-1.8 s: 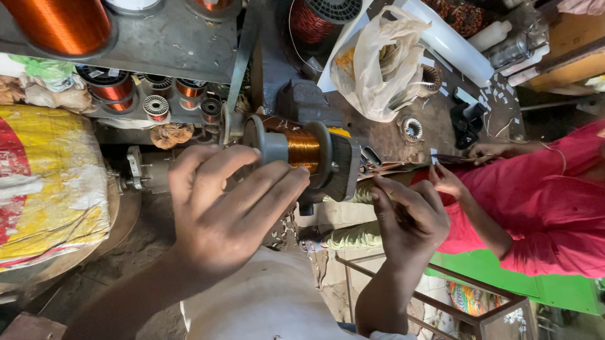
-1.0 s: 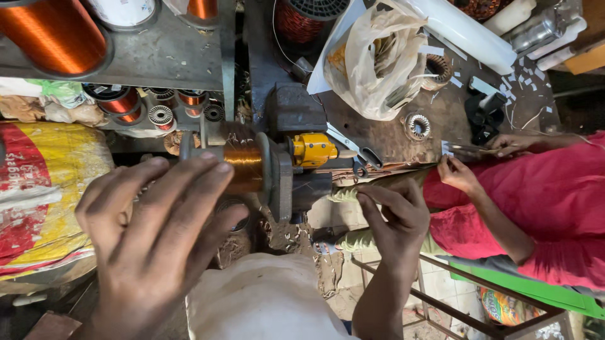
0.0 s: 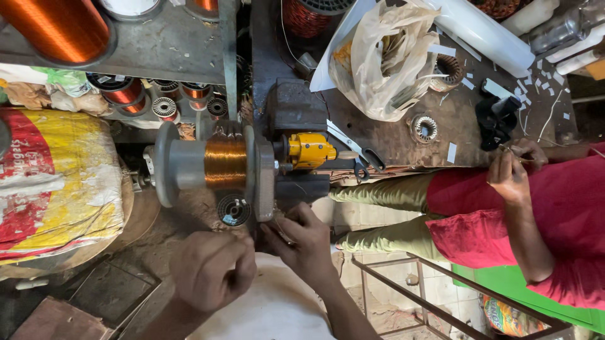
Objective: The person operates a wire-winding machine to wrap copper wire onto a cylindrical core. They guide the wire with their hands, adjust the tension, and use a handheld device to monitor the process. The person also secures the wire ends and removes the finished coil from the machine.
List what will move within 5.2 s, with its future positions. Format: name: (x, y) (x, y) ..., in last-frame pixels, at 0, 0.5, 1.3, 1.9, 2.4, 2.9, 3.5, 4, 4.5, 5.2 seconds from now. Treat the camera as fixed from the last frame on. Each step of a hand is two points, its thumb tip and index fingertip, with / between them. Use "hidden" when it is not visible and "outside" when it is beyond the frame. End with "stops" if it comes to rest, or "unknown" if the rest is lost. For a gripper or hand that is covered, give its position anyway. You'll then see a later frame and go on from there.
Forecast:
grey winding former with copper coil: (225, 162) (225, 162) (240, 153) (243, 167) stops
thin copper wire strand: hidden hidden hidden hidden hidden (277, 244) (267, 188) (268, 201) (261, 202) (242, 232)
left hand: (258, 242)/(249, 234) (291, 230)/(301, 206) (273, 243)/(279, 223) (254, 229)/(252, 205) (293, 282)/(286, 235) (259, 277)/(260, 259) (208, 210)/(197, 193) (201, 221)/(196, 196) (203, 214)/(196, 191) (203, 226)/(200, 206)
right hand: (267, 230)/(269, 215) (301, 243)/(301, 229) (280, 173)/(277, 162) (297, 238)/(306, 202) (318, 258)/(323, 221) (338, 256)/(344, 219) (410, 253)/(422, 230) (398, 240)/(406, 222) (394, 236)/(399, 221) (306, 258)/(308, 259)

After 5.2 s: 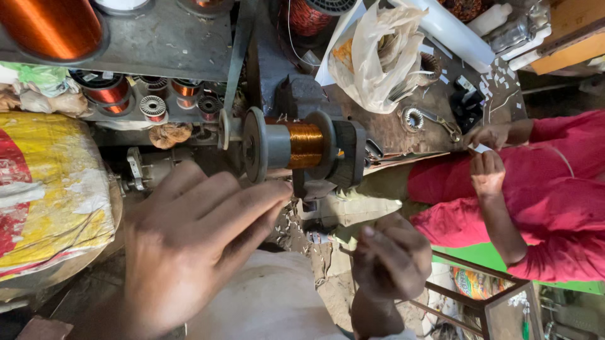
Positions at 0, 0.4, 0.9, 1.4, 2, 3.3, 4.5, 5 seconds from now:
grey winding former with copper coil: (301, 144) (301, 144) (306, 144) (306, 146) (282, 146) (286, 151) (276, 138) (265, 108)
thin copper wire strand: (307, 203) (298, 203) (294, 170) (308, 165) (319, 160) (316, 182) (256, 171) hidden
left hand: (276, 198)/(279, 177) (262, 217)/(262, 194) (255, 188)/(248, 165) (273, 188)/(271, 164) (299, 193)/(306, 159) (293, 195)/(305, 160) (212, 197)/(223, 194) (227, 170)/(233, 167)
right hand: (359, 225)/(368, 222) (307, 207)/(325, 207) (364, 195)/(385, 160) (359, 197)/(379, 156) (338, 167)/(344, 152) (331, 200)/(336, 191) (305, 176)/(337, 133) (304, 76)/(314, 48)

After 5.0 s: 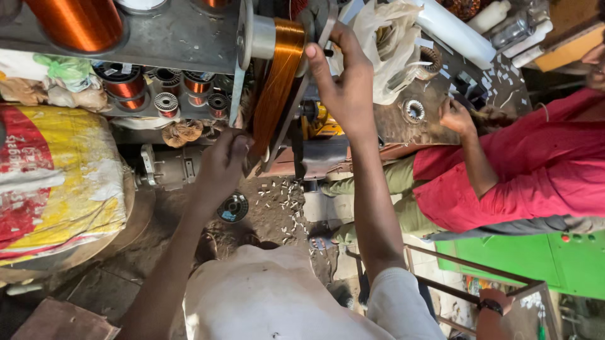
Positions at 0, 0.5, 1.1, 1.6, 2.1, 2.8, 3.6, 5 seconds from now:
grey winding former with copper coil: (279, 85) (264, 96) (268, 100) (268, 100) (269, 119) (270, 96) (276, 97) (285, 105)
yellow crank handle: hidden hidden (349, 136) (339, 132) (342, 127) (345, 145) (371, 129) (363, 139)
left hand: (244, 140)/(248, 140) (235, 190)/(239, 190) (243, 204)/(247, 206) (241, 206)/(244, 207) (245, 207)/(247, 207) (245, 212)/(247, 213) (247, 215)/(249, 214) (245, 233)/(249, 233)
right hand: (312, 48)/(321, 28) (292, 26)/(301, 20) (351, 149)/(358, 130) (343, 138)/(343, 139) (340, 142)/(343, 140) (346, 158)/(350, 157) (393, 103)/(395, 115) (374, 138)/(378, 141)

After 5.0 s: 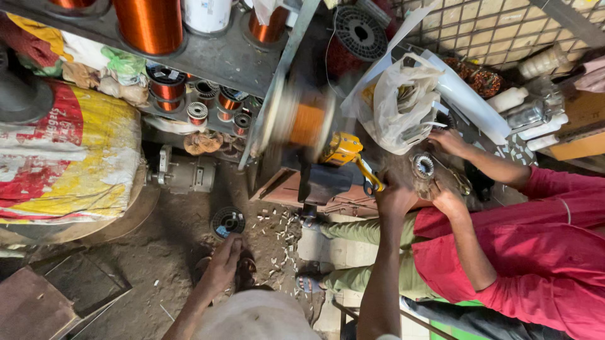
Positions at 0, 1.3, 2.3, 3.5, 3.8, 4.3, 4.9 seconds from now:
grey winding former with copper coil: (302, 125) (289, 129) (284, 136) (285, 137) (289, 142) (295, 116) (288, 105)
yellow crank handle: (369, 175) (376, 172) (374, 172) (375, 152) (361, 146) (372, 170) (358, 150)
left hand: (240, 244)/(243, 245) (239, 251)/(242, 252) (240, 252)/(242, 250) (239, 252)/(242, 254) (239, 255)/(242, 254) (237, 261)/(241, 262) (237, 259)/(240, 260)
right hand: (379, 176)/(383, 179) (393, 159)/(395, 166) (389, 164)/(390, 170) (388, 138)/(390, 138) (355, 140)/(360, 140) (386, 165)/(388, 171) (355, 152)/(354, 151)

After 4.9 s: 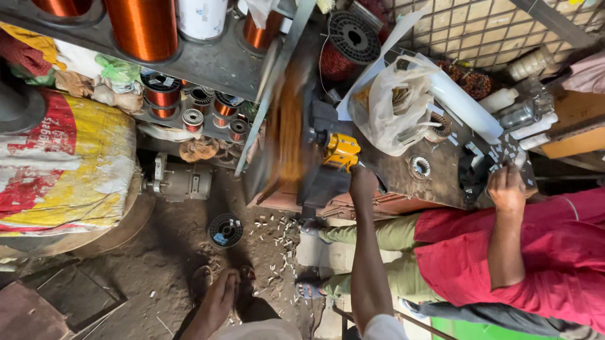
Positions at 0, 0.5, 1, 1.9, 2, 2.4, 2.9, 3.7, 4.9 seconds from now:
grey winding former with copper coil: (289, 123) (290, 141) (299, 118) (290, 131) (288, 131) (293, 157) (302, 131) (296, 142) (301, 139)
yellow crank handle: (357, 166) (376, 168) (354, 167) (354, 169) (353, 180) (374, 166) (355, 167) (361, 160) (355, 182)
right hand: (354, 168)/(353, 166) (390, 156)/(390, 157) (355, 183)/(352, 179) (353, 175)/(353, 174) (355, 190)/(357, 189) (391, 149)/(393, 153) (353, 173)/(354, 172) (354, 155)/(359, 151) (357, 193)/(362, 195)

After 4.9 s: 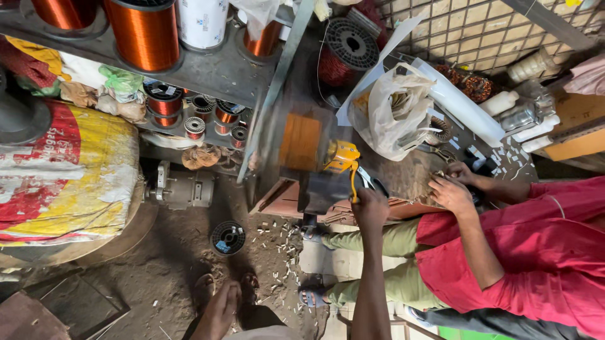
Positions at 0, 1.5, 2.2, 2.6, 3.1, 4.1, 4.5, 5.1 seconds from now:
grey winding former with copper coil: (299, 142) (302, 128) (287, 139) (287, 135) (288, 163) (300, 143) (289, 134) (300, 129)
yellow crank handle: (354, 183) (358, 158) (370, 154) (352, 174) (369, 154) (363, 151) (360, 184) (360, 160)
right hand: (356, 194)/(361, 196) (356, 150)/(357, 147) (379, 144)/(381, 143) (355, 189)/(353, 187) (377, 140)/(380, 143) (366, 143)/(370, 144) (362, 194)/(366, 195) (361, 148)/(361, 144)

